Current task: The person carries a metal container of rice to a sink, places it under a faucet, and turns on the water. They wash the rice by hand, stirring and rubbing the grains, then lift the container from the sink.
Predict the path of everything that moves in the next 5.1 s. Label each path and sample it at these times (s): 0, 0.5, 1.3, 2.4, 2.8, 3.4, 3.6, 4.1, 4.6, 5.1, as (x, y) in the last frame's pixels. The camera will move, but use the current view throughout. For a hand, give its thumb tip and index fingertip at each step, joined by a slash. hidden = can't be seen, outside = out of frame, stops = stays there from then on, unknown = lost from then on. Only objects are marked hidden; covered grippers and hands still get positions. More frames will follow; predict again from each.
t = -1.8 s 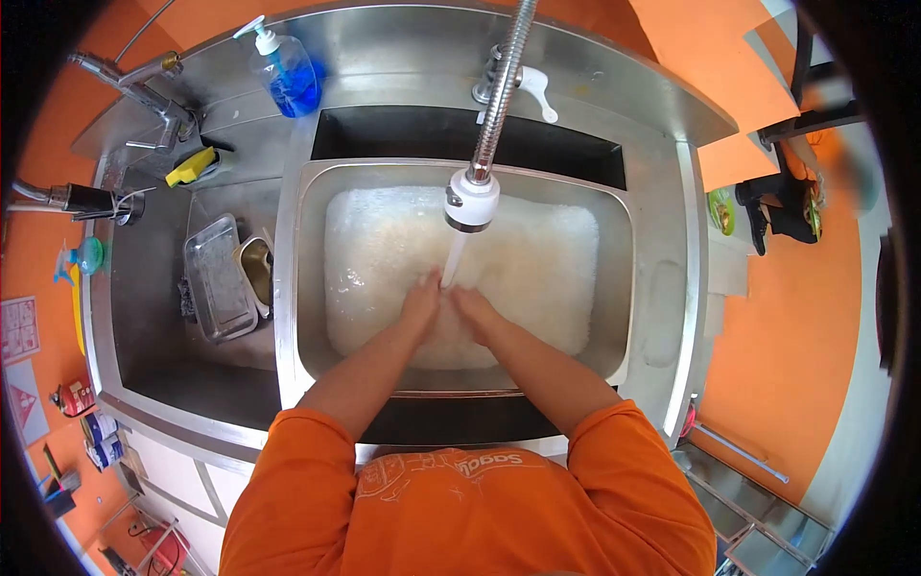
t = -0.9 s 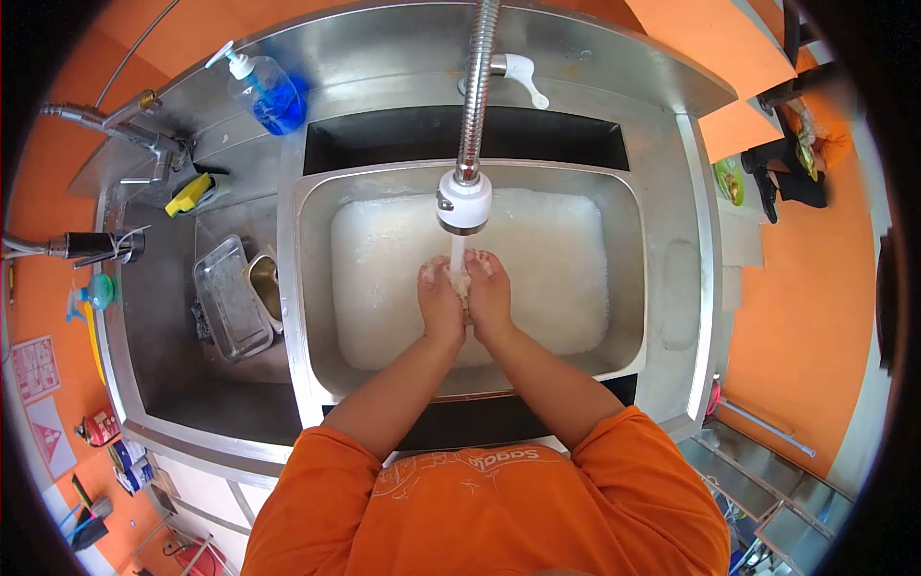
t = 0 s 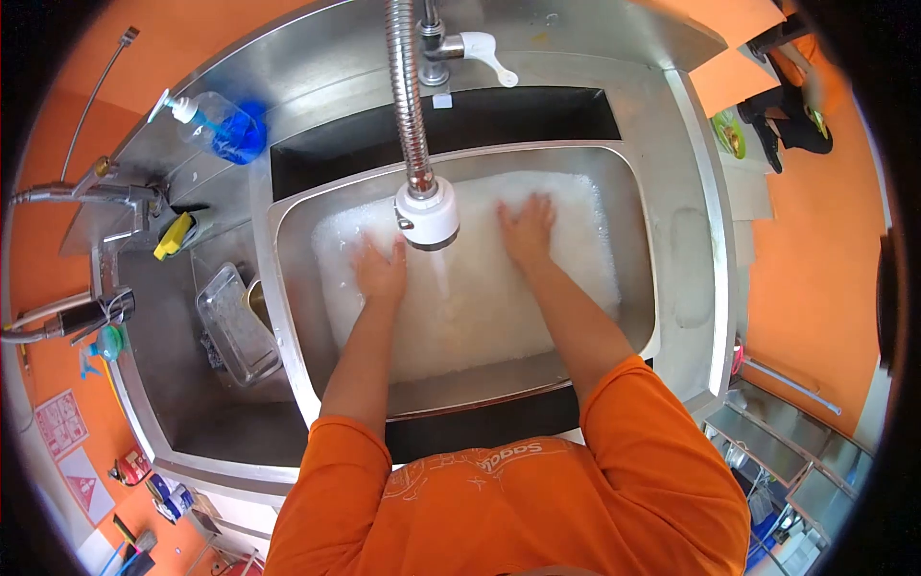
white faucet lever handle: (489, 56) (489, 56) (489, 56) (489, 56) (489, 56) (484, 51) (474, 41) (489, 30) stops
white rice grains: (463, 281) (471, 269) (474, 260) (452, 279) (445, 285) (453, 279) (445, 282) (457, 283) (463, 271) (461, 280)
left hand: (400, 244)/(364, 236) (427, 329)/(418, 285) (369, 330)/(356, 306) (425, 273)/(434, 265) (438, 276)/(446, 273) (462, 306)/(458, 285) (461, 307)/(457, 289) (395, 265)/(381, 246) (403, 251)/(367, 245) (453, 331)/(434, 284)
right hand: (498, 209)/(533, 194) (468, 318)/(459, 274) (545, 303)/(546, 261) (431, 282)/(430, 269) (420, 280)/(417, 280) (511, 96)/(502, 87) (518, 48)/(508, 50) (573, 182)/(575, 175) (502, 224)/(538, 211) (464, 335)/(459, 285)

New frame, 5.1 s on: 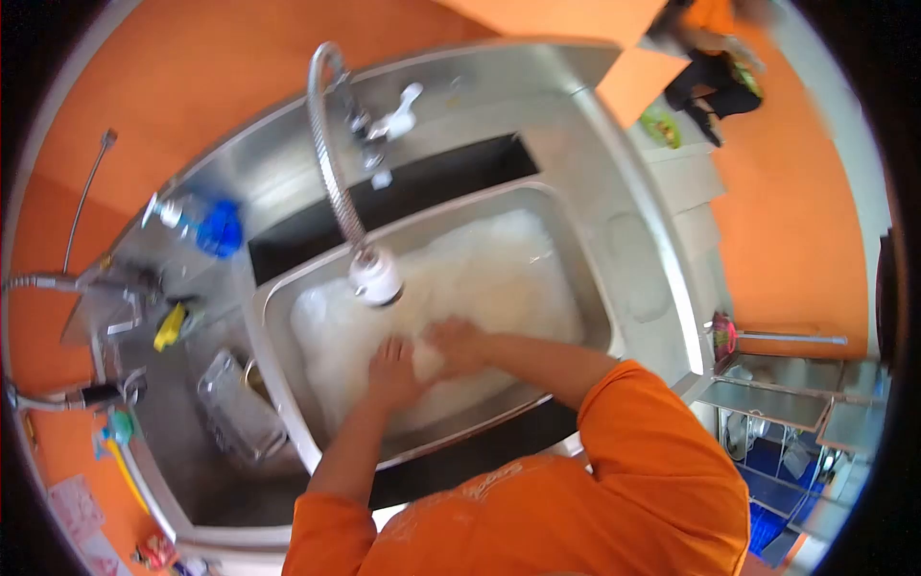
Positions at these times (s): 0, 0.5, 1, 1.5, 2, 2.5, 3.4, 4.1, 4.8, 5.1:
left hand: (430, 378)/(405, 340) (432, 415)/(424, 392) (366, 383)/(366, 365) (382, 391)/(358, 372) (424, 376)/(407, 356) (350, 333)/(322, 316) (421, 399)/(410, 361) (389, 373)/(393, 352) (372, 364)/(355, 343) (386, 390)/(358, 368)
right hand: (440, 378)/(427, 336) (460, 408)/(452, 387) (490, 353)/(481, 313) (496, 360)/(519, 324) (421, 390)/(421, 366) (481, 272)/(490, 252) (452, 393)/(437, 363) (464, 349)/(459, 337) (510, 309)/(509, 274) (522, 350)/(527, 311)

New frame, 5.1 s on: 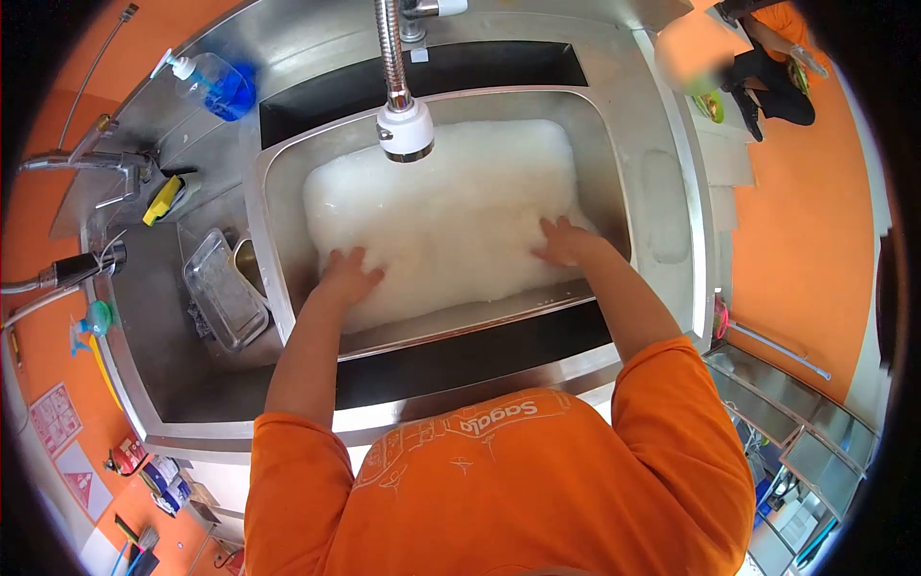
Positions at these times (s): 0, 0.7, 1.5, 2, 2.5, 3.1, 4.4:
white rice grains: (450, 230) (434, 221) (442, 238) (442, 225) (442, 218) (435, 221) (433, 230)
left hand: (384, 273)/(357, 247) (421, 240)/(405, 213) (414, 277)/(382, 263) (443, 257)/(431, 238) (420, 295)/(409, 265) (377, 258)/(378, 255) (435, 266)/(430, 245)
right hand: (535, 256)/(546, 220) (452, 231)/(445, 206) (482, 262)/(505, 230) (429, 277)/(425, 235) (434, 257)/(431, 243) (459, 223)/(461, 221) (438, 268)/(440, 237)

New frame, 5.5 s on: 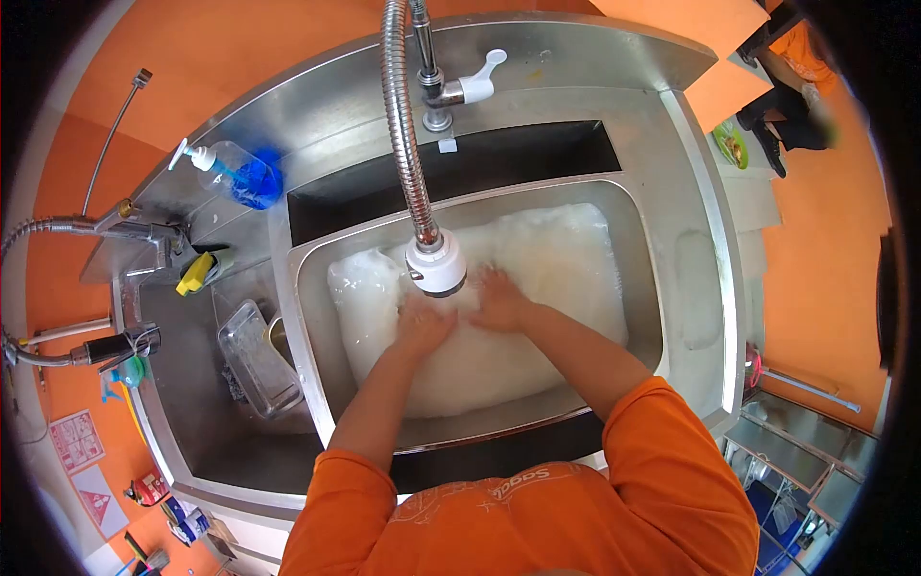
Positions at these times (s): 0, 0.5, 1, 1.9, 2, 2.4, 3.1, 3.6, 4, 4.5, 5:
white rice grains: (471, 310) (473, 328) (472, 310) (475, 326) (473, 328) (459, 323) (475, 313) (469, 324) stops
left hand: (449, 331)/(432, 304) (452, 395)/(440, 369) (415, 328)/(407, 323) (433, 366)/(402, 352) (442, 361)/(417, 349) (439, 308)/(431, 306) (398, 270)/(367, 275) (454, 342)/(447, 333) (457, 396)/(441, 373) (379, 340)/(376, 326) (412, 360)/(390, 341)
right hand: (475, 319)/(475, 288) (501, 387)/(498, 363) (502, 317)/(510, 308) (511, 355)/(541, 323) (485, 363)/(514, 330) (459, 301)/(464, 301) (518, 243)/(549, 237) (464, 344)/(463, 304) (506, 375)/(496, 347) (539, 305)/(544, 284) (543, 348)/(557, 318)

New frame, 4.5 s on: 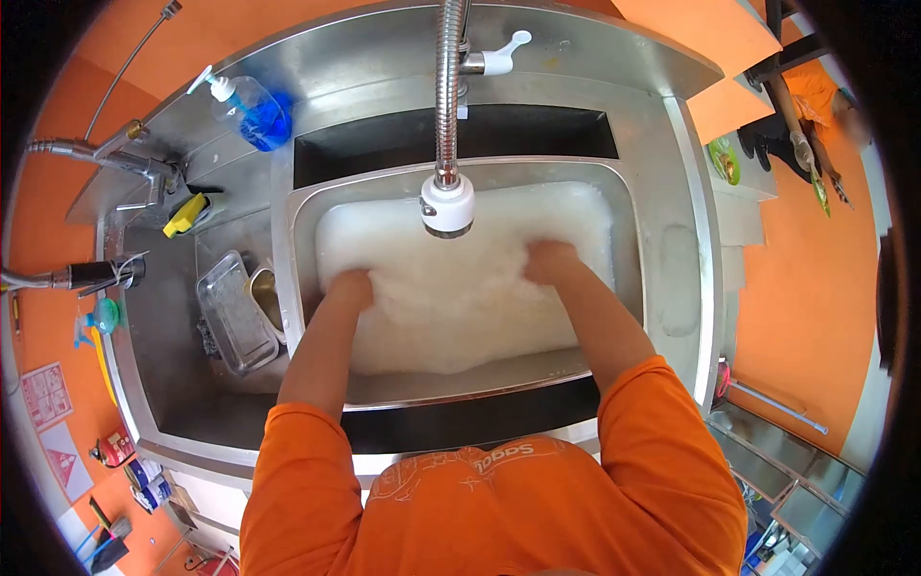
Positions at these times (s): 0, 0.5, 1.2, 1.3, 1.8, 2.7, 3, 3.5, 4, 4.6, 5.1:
white rice grains: (460, 279) (463, 285) (453, 295) (446, 293) (468, 270) (451, 273) (442, 275) (461, 273) (469, 278) (453, 286) (450, 279)
left hand: (365, 295)/(363, 282) (397, 317)/(376, 298) (432, 268)/(454, 267) (435, 262)/(456, 262) (391, 253)/(388, 242) (415, 240)/(427, 235) (430, 248)/(450, 248) (455, 267)/(460, 263) (392, 273)/(367, 253) (428, 261)/(444, 265) (436, 246)/(463, 248)
right hand: (527, 274)/(533, 256) (527, 319)/(541, 293) (459, 262)/(447, 270) (456, 258)/(447, 259) (521, 238)/(526, 230) (470, 229)/(462, 228) (459, 242)/(443, 251) (466, 247)/(458, 242) (541, 237)/(558, 221) (465, 256)/(463, 261) (464, 244)/(444, 242)

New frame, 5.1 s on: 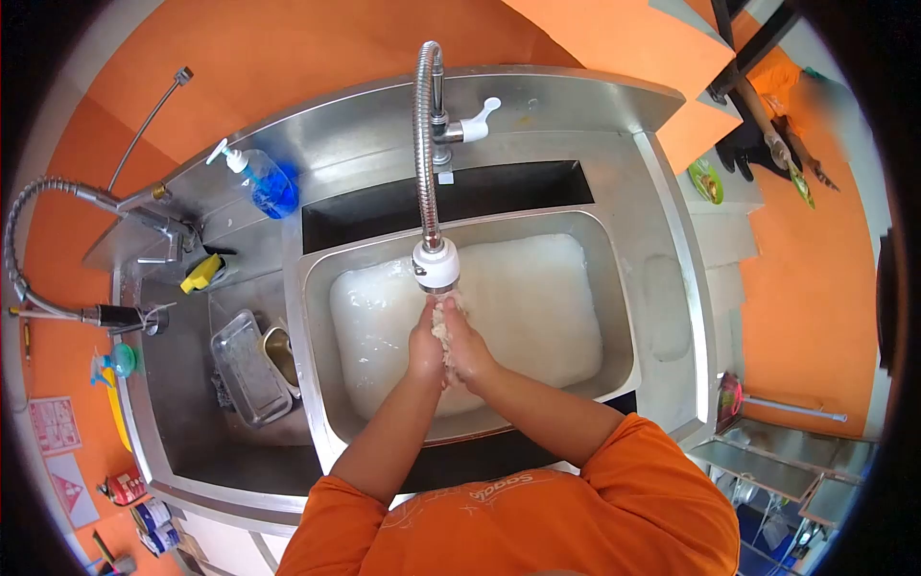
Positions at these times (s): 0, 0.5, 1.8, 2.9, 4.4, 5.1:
white rice grains: (446, 330) (455, 325) (452, 328) (464, 336) (463, 330) (445, 325)
left hand: (431, 301)/(456, 302) (419, 305)/(419, 302) (434, 302)/(455, 302) (422, 364)/(395, 363) (380, 303)/(359, 298) (415, 298)/(437, 291)
right hand: (454, 297)/(440, 297) (451, 322)/(457, 325) (458, 293)/(440, 305) (515, 371)/(522, 350) (534, 257)/(552, 254) (457, 284)/(443, 290)

